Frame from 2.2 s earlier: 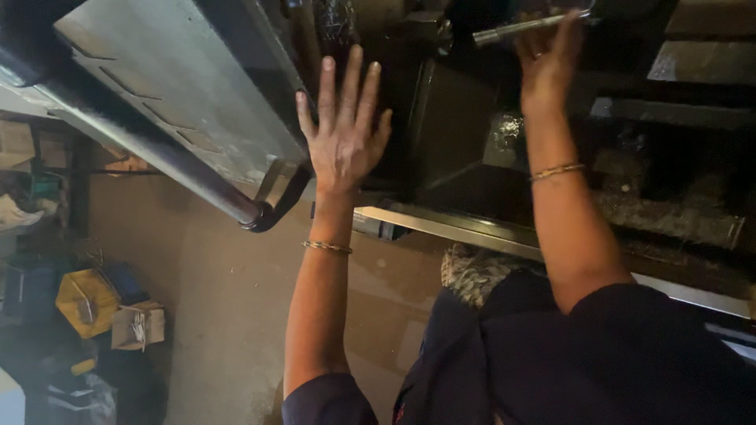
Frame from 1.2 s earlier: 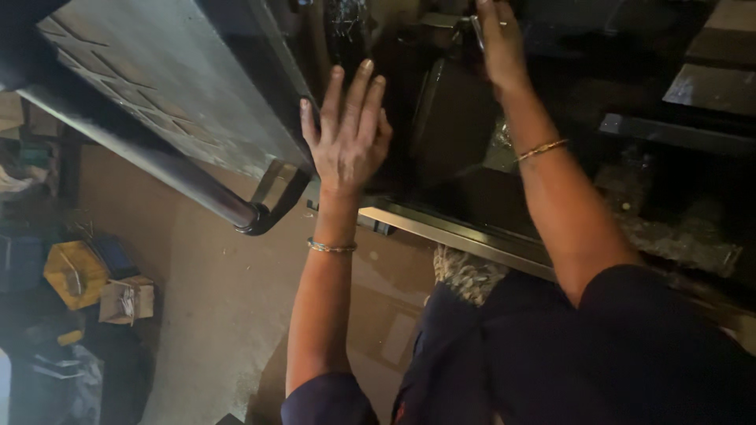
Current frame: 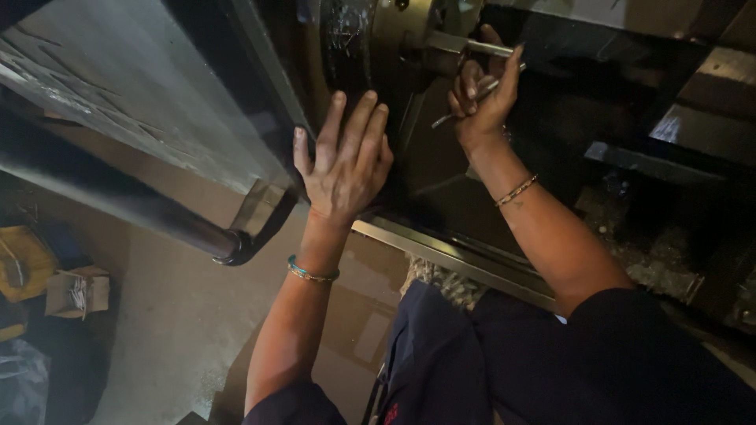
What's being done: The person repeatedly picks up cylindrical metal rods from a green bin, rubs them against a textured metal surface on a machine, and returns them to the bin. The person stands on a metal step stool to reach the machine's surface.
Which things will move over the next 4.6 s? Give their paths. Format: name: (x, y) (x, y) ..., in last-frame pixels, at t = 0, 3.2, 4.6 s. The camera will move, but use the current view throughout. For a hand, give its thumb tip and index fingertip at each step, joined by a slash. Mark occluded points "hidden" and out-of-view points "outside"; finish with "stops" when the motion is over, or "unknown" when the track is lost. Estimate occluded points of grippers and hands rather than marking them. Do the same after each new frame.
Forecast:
sliding machine door with handle: (100, 89) (100, 89) outside
machined steel rod: (465, 105) outside (384, 140)
steel rod blank: (478, 46) (356, 93) hidden
left hand: (376, 130)/(379, 104) (347, 104)/(335, 64) (196, 40)/(223, 25)
right hand: (522, 51)/(477, 27) outside (385, 82)/(375, 86)

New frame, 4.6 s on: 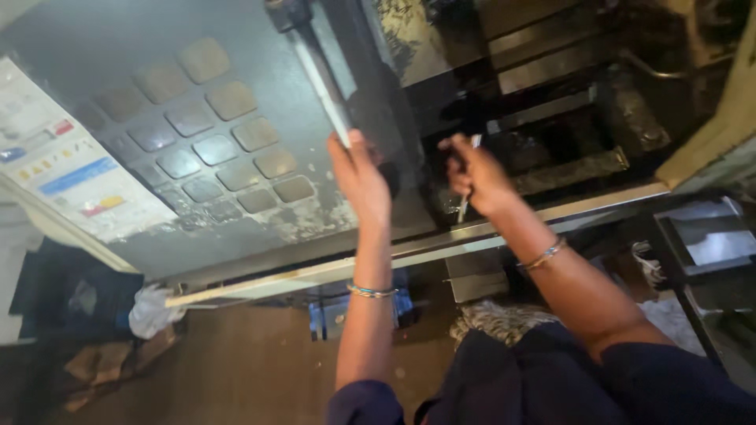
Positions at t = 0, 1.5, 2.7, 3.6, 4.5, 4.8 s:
sliding machine door with handle: (201, 136) (282, 86) (273, 99) (319, 115) stops
machined steel rod: (468, 183) (578, 184) (482, 203) (520, 256) (688, 325) (664, 303)
left hand: (353, 132)/(352, 128) (459, 106)/(435, 68) (453, 143)/(435, 101) (517, 258)/(521, 240) (646, 337)/(665, 303) (651, 317)/(676, 295)
right hand: (460, 140)/(446, 150) (562, 176)/(625, 131) (484, 226)/(483, 191) (527, 255)/(537, 227) (650, 319)/(647, 311) (623, 321)/(638, 311)

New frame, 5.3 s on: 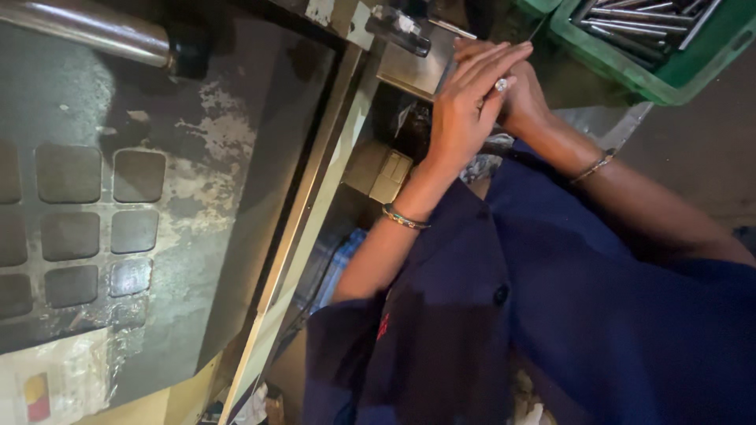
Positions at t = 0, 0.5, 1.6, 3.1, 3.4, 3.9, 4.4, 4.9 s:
machined steel rod: (500, 86) (487, 83) (423, 127) (448, 43) (447, 48) (455, 31) (460, 28) (465, 19)
left hand: (508, 82)/(523, 47) (500, 79)/(510, 48) (409, 128)/(430, 129) (383, 109)/(398, 91) (423, 87)/(430, 71) (453, 45)/(452, 22) (451, 36)/(453, 22) (456, 27)/(456, 10)
right hand: (471, 83)/(468, 53) (473, 90)/(465, 63) (409, 132)/(396, 110) (435, 57)/(439, 44) (438, 59)/(443, 45) (448, 48)/(449, 37) (452, 45)/(454, 32) (462, 36)/(460, 24)

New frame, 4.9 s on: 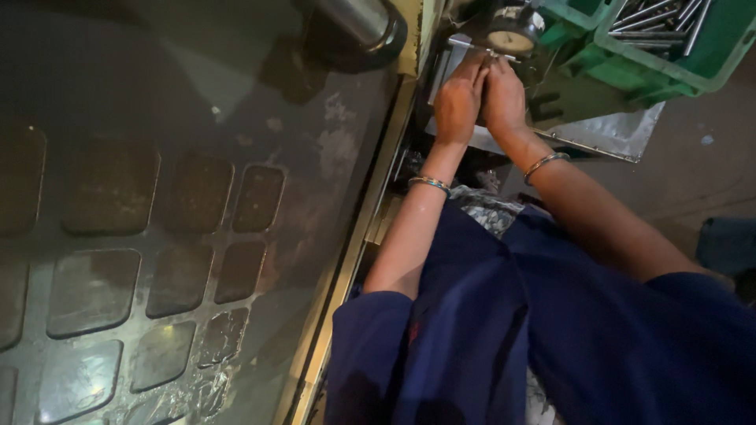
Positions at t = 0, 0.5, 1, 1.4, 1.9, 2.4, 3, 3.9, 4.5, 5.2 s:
right hand: (486, 76)/(484, 65) (489, 75)/(488, 63) (486, 76)/(486, 66) (488, 76)/(486, 63) (486, 77)/(485, 63) (487, 77)/(485, 62) (486, 77)/(488, 63) (478, 80)/(482, 66) (483, 75)/(482, 65) (499, 66)/(495, 60)

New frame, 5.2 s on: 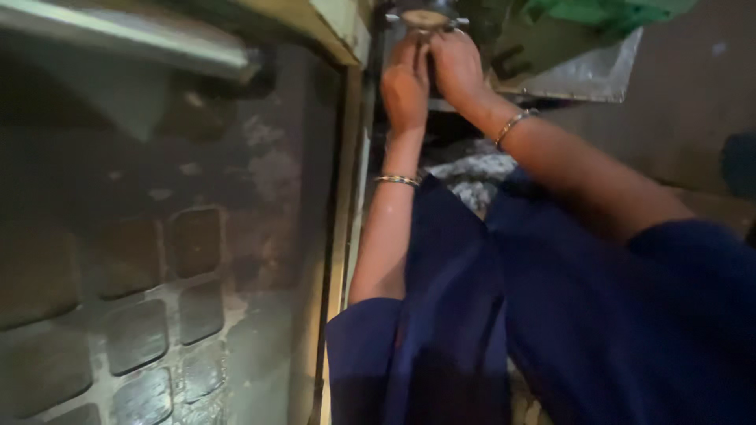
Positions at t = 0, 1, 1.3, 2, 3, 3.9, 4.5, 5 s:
machined steel rod: (426, 45) (536, 46) (532, 60) (561, 25) (584, 25) outside (678, 91) (744, 263)
small dark snap gauge: hidden hidden hidden (517, 48) (584, 20) (494, 4) hidden hidden
dark U-shaped snap gauge: (508, 63) (508, 63) (508, 63) (508, 63) (508, 63) (508, 63) (508, 63) (514, 12)
left hand: (422, 48)/(417, 32) (489, 50)/(488, 23) (478, 59)/(471, 33) (505, 17)/(519, 32) outside (508, 3)/(490, 4) (511, 39)/(505, 27) (520, 41)/(515, 34)
right hand: (435, 52)/(430, 46) (543, 67)/(546, 48) (538, 77)/(539, 59) (577, 49)/(572, 38) (601, 41)/(604, 36) (620, 10)/(625, 30) outside/(722, 287) outside/(670, 218)

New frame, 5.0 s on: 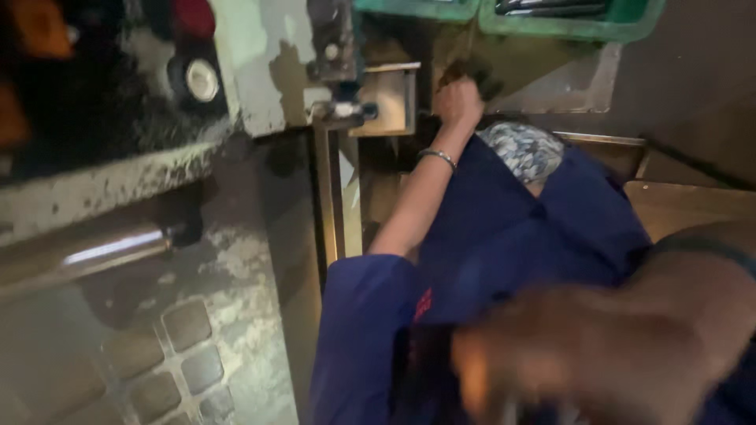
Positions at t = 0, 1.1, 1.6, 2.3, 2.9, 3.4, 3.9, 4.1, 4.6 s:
machined steel rod: (510, 408) (460, 111) (461, 105) (456, 101) (478, 105) (477, 75) outside hidden hidden
dark U-shaped snap gauge: (461, 76) (421, 132) (426, 132) (425, 135) (481, 90) (468, 126) hidden hidden hidden
left hand: (475, 97)/(469, 92) (455, 72)/(473, 85) (462, 71)/(481, 82) (463, 72)/(481, 83) (481, 86)/(490, 93) (466, 135)/(469, 132) (458, 109)/(463, 102) (441, 47)/(447, 33) (453, 21)/outside
right hand: (531, 402)/(471, 349) (480, 126)/(478, 120) (482, 119)/(478, 125) (482, 111)/(478, 134) (476, 122)/(485, 118) (481, 89)/(489, 87) outside outside outside

